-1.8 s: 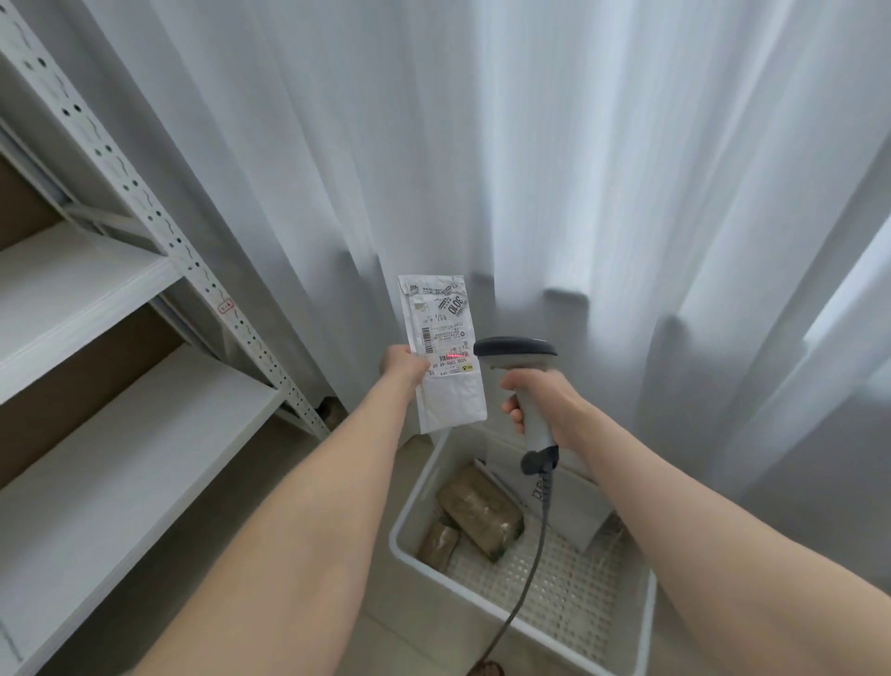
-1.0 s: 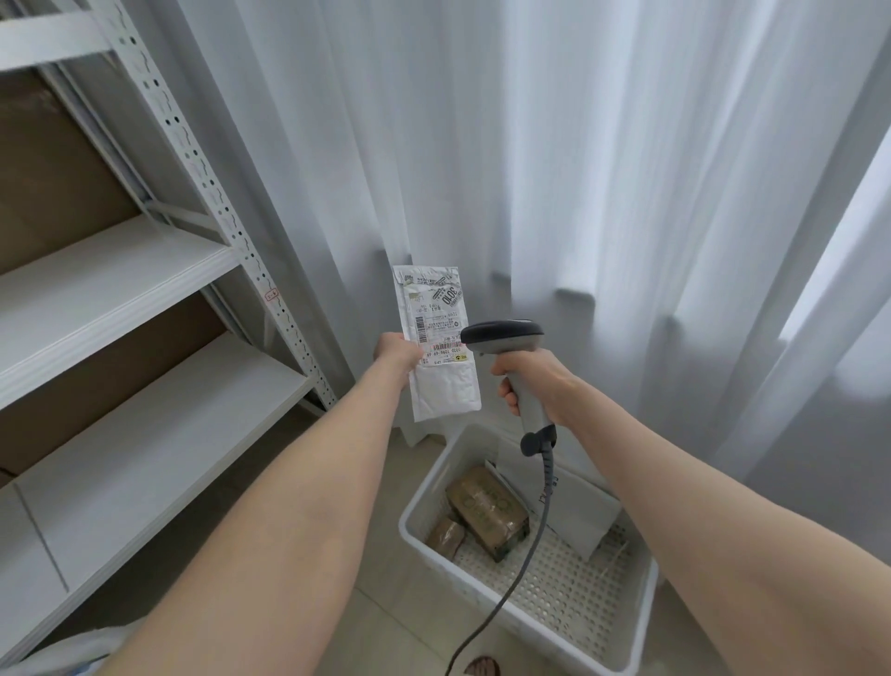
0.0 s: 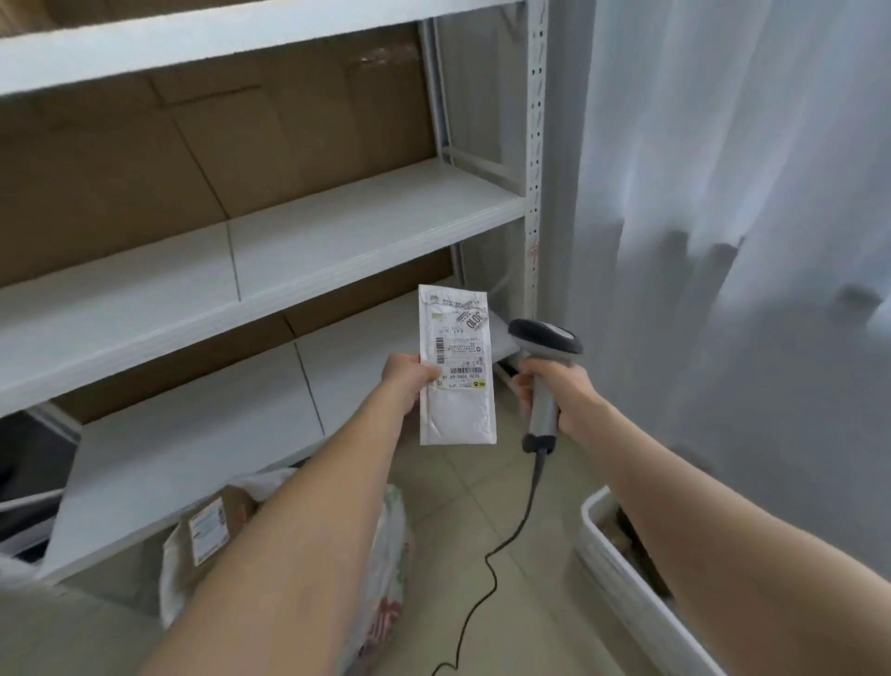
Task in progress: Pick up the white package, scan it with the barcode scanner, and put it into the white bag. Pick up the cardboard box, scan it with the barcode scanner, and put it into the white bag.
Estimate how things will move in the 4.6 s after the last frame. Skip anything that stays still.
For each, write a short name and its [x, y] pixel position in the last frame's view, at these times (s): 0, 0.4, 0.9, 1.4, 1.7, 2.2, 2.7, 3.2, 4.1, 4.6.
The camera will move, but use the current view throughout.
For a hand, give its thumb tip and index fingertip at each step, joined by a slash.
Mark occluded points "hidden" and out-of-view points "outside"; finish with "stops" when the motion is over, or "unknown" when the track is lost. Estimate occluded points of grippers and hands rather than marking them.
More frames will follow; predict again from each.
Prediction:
white padded mailer with yellow-marked label: [455, 365] [256, 456] [279, 556] [295, 538] [289, 504] [289, 504] hidden hidden hidden hidden
gray corded barcode scanner: [543, 367] [323, 434] [318, 494] [358, 483] [404, 454] [687, 481] [867, 557] [813, 580] [779, 638] [829, 613]
cardboard box with green print: [638, 546] [638, 546] [638, 546] [638, 546] [638, 546] [638, 546] [638, 546] [638, 546] [702, 611] [725, 554]
left hand: [442, 374]/[437, 367] [210, 478]/[223, 464] [233, 559]/[244, 548] [267, 541]/[272, 533] [338, 447]/[346, 435] [612, 414]/[605, 397] [743, 471]/[732, 456] [722, 529]/[713, 518] [689, 569]/[666, 560] [710, 472]/[680, 498]
right hand: [518, 371]/[520, 374] [303, 439]/[308, 442] [298, 498]/[304, 499] [341, 486]/[345, 488] [387, 452]/[390, 455] [662, 461]/[663, 470] [837, 530]/[832, 538] [791, 562]/[789, 566] [770, 615]/[766, 638] [814, 583]/[791, 587]

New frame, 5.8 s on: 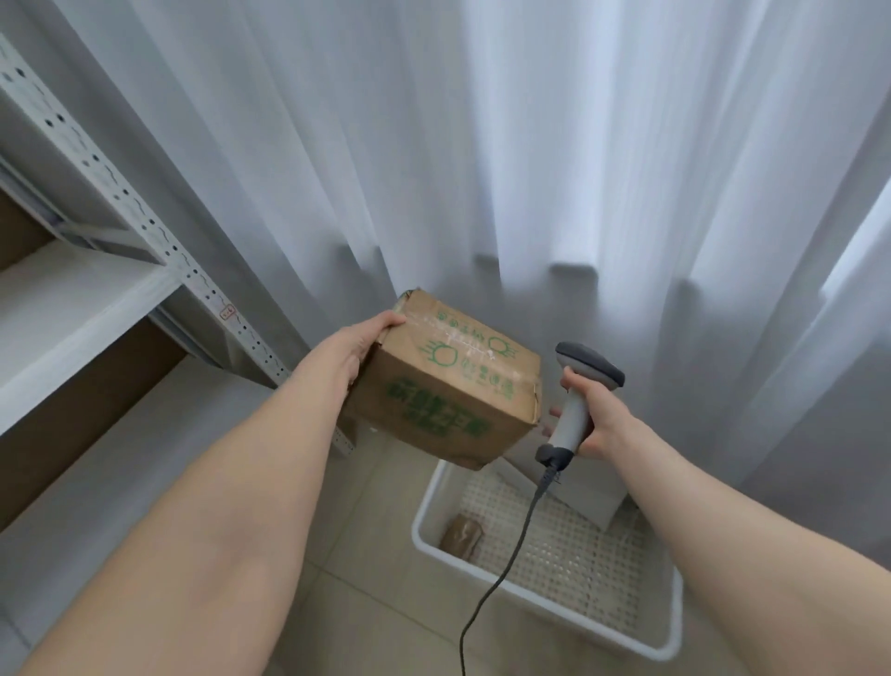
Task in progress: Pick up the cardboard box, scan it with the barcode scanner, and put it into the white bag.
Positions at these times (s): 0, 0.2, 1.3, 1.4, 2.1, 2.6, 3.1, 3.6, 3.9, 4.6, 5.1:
gray corded barcode scanner: [581, 393] [551, 381] [537, 344] [537, 343] [476, 356] [469, 367] [458, 367] [422, 385] [342, 461] outside outside
cardboard box with green print: [448, 379] [430, 379] [410, 364] [412, 362] [385, 376] [367, 384] [359, 387] [286, 436] [180, 571] outside outside
left hand: [413, 317]/[401, 344] [378, 292]/[374, 338] [375, 316]/[356, 276] [378, 303]/[354, 273] [359, 318]/[334, 307] [344, 331]/[328, 325] [344, 335]/[321, 324] [305, 374]/[275, 347] [158, 440]/[154, 458] outside outside
right hand: [555, 369]/[554, 385] [526, 361]/[518, 373] [505, 316]/[512, 334] [502, 314]/[512, 332] [448, 370]/[452, 368] [446, 384]/[447, 385] [437, 382]/[437, 386] [388, 389]/[399, 388] [300, 468]/[320, 461] outside outside

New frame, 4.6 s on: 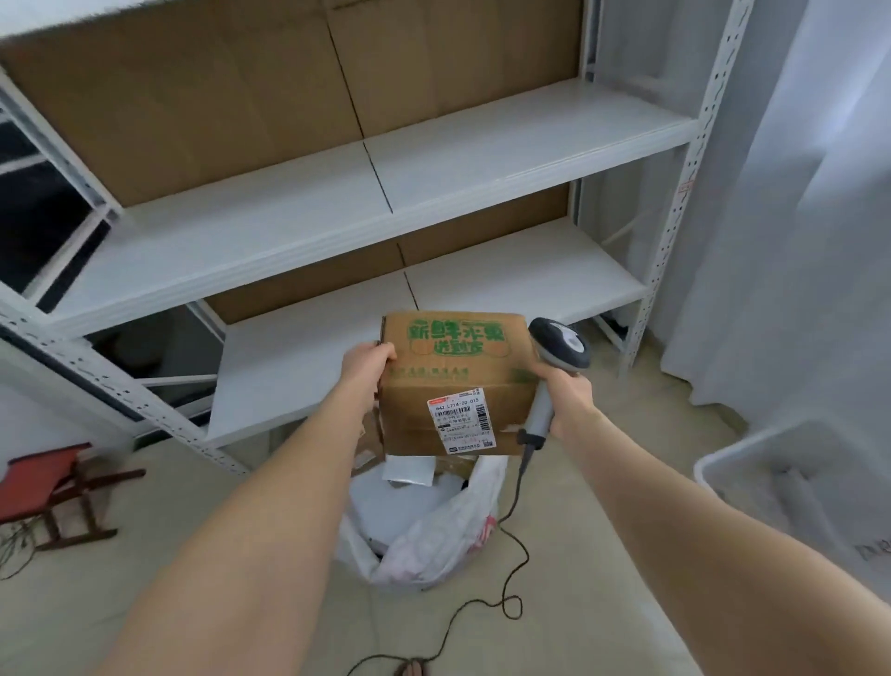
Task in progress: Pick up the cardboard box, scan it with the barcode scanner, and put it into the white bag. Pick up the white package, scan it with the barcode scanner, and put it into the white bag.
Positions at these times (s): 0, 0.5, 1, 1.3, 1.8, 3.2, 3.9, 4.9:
gray corded barcode scanner: [551, 368] [425, 423] [424, 413] [416, 397] [406, 380] [428, 416] [654, 478] outside
cardboard box with green print: [455, 381] [340, 425] [347, 413] [349, 398] [345, 409] [351, 411] [374, 432] hidden
left hand: [391, 355]/[394, 351] [322, 429]/[325, 408] [351, 426]/[336, 429] [360, 397]/[343, 396] [362, 420]/[353, 435] [368, 416]/[361, 393] [597, 444]/[601, 420] [867, 451]/[866, 450]
right hand: [523, 362]/[538, 366] [404, 425]/[420, 415] [402, 416]/[419, 416] [396, 402]/[419, 394] [390, 390]/[400, 388] [409, 418]/[415, 415] [619, 472]/[630, 470] outside

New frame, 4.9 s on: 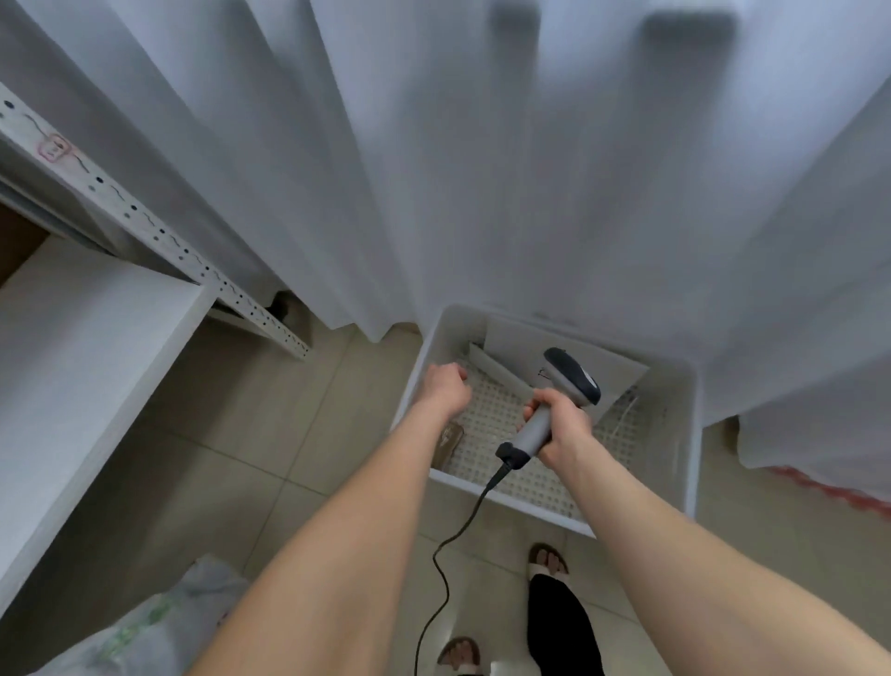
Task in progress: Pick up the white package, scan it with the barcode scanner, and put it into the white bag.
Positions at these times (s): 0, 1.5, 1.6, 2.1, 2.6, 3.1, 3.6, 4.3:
gray corded barcode scanner: [557, 399] [575, 357] [585, 336] [625, 189] [487, 86] [393, 37] [393, 12] [273, 18]
white plastic mailer with shipping label: [498, 372] [517, 351] [514, 331] [450, 249] [354, 225] [288, 147] [273, 116] [206, 150]
left hand: [459, 385]/[463, 373] [484, 342]/[482, 336] [474, 320]/[476, 312] [391, 187]/[399, 172] outside [192, 158]/[211, 129] [152, 162]/[178, 137] [65, 166]/[64, 154]
right hand: [529, 400]/[534, 401] [548, 355]/[556, 360] [553, 334]/[559, 339] [563, 222]/[589, 203] [386, 169]/[422, 108] [293, 83]/[320, 47] [297, 103]/[320, 56] [165, 55]/[209, 64]

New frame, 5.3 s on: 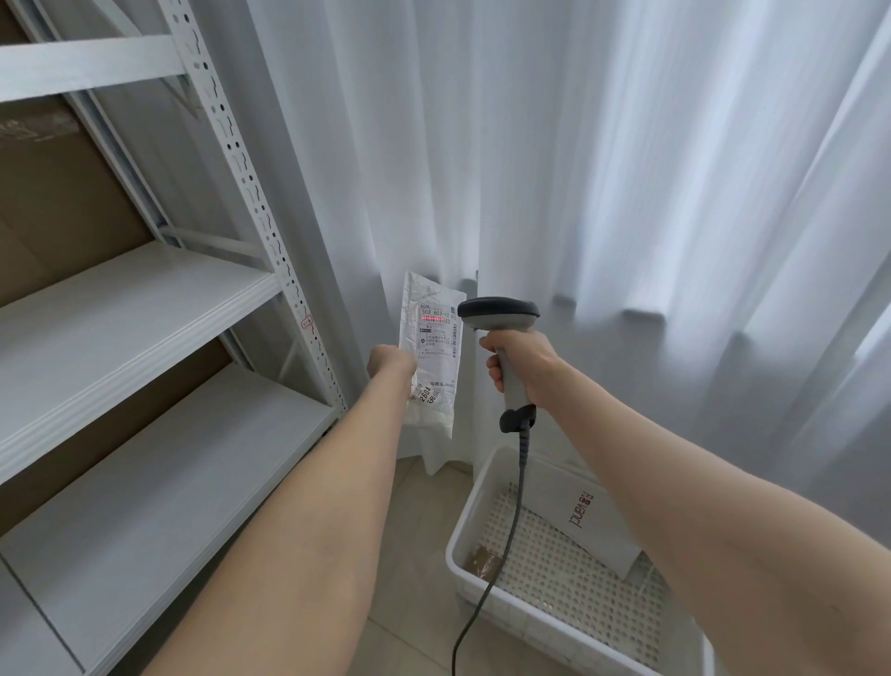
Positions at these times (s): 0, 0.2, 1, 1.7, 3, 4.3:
gray corded barcode scanner: [504, 337] [501, 341] [491, 337] [538, 421] [546, 569] [542, 546]
white plastic mailer with shipping label: [430, 355] [430, 355] [428, 354] [458, 413] [510, 534] [485, 485]
left hand: [404, 365]/[406, 357] [402, 367]/[404, 359] [386, 366]/[394, 361] [439, 420]/[450, 412] [500, 531]/[501, 529] [466, 490]/[470, 486]
right hand: [484, 348]/[484, 350] [483, 352]/[483, 353] [474, 346]/[476, 346] [524, 432]/[522, 430] [542, 568]/[537, 566] [499, 481]/[516, 494]

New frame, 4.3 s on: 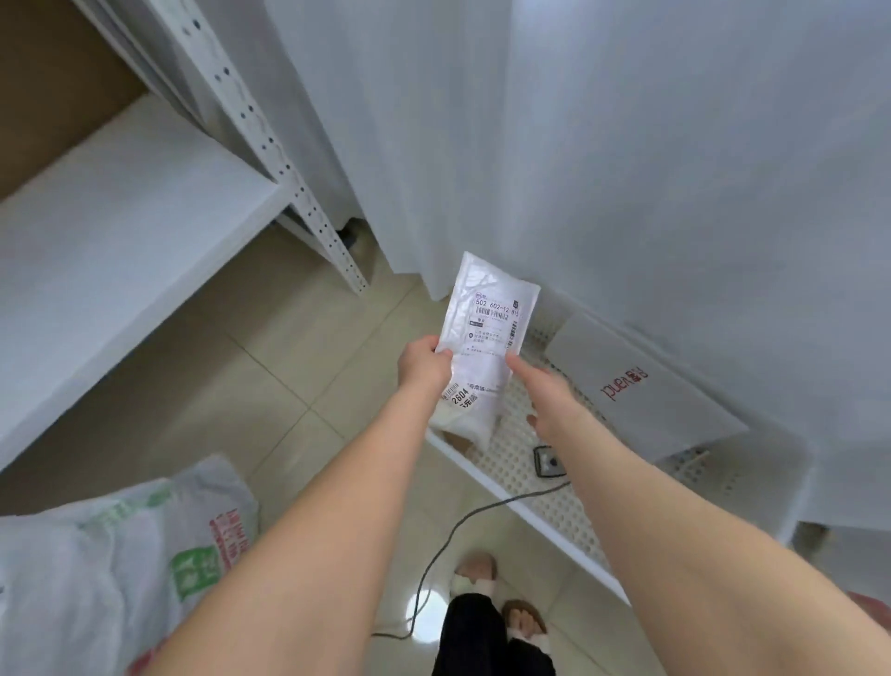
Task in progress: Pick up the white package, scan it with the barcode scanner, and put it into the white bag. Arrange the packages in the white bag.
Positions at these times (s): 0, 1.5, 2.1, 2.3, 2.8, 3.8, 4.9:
white plastic mailer with shipping label: [483, 346] outside [39, 599] [70, 587] outside outside outside
large white woven bag: [118, 571] [118, 571] [118, 571] [118, 571] [118, 571] outside outside
left hand: [444, 354]/[453, 348] outside outside outside outside outside outside
right hand: [502, 351]/[530, 368] outside outside outside outside outside outside

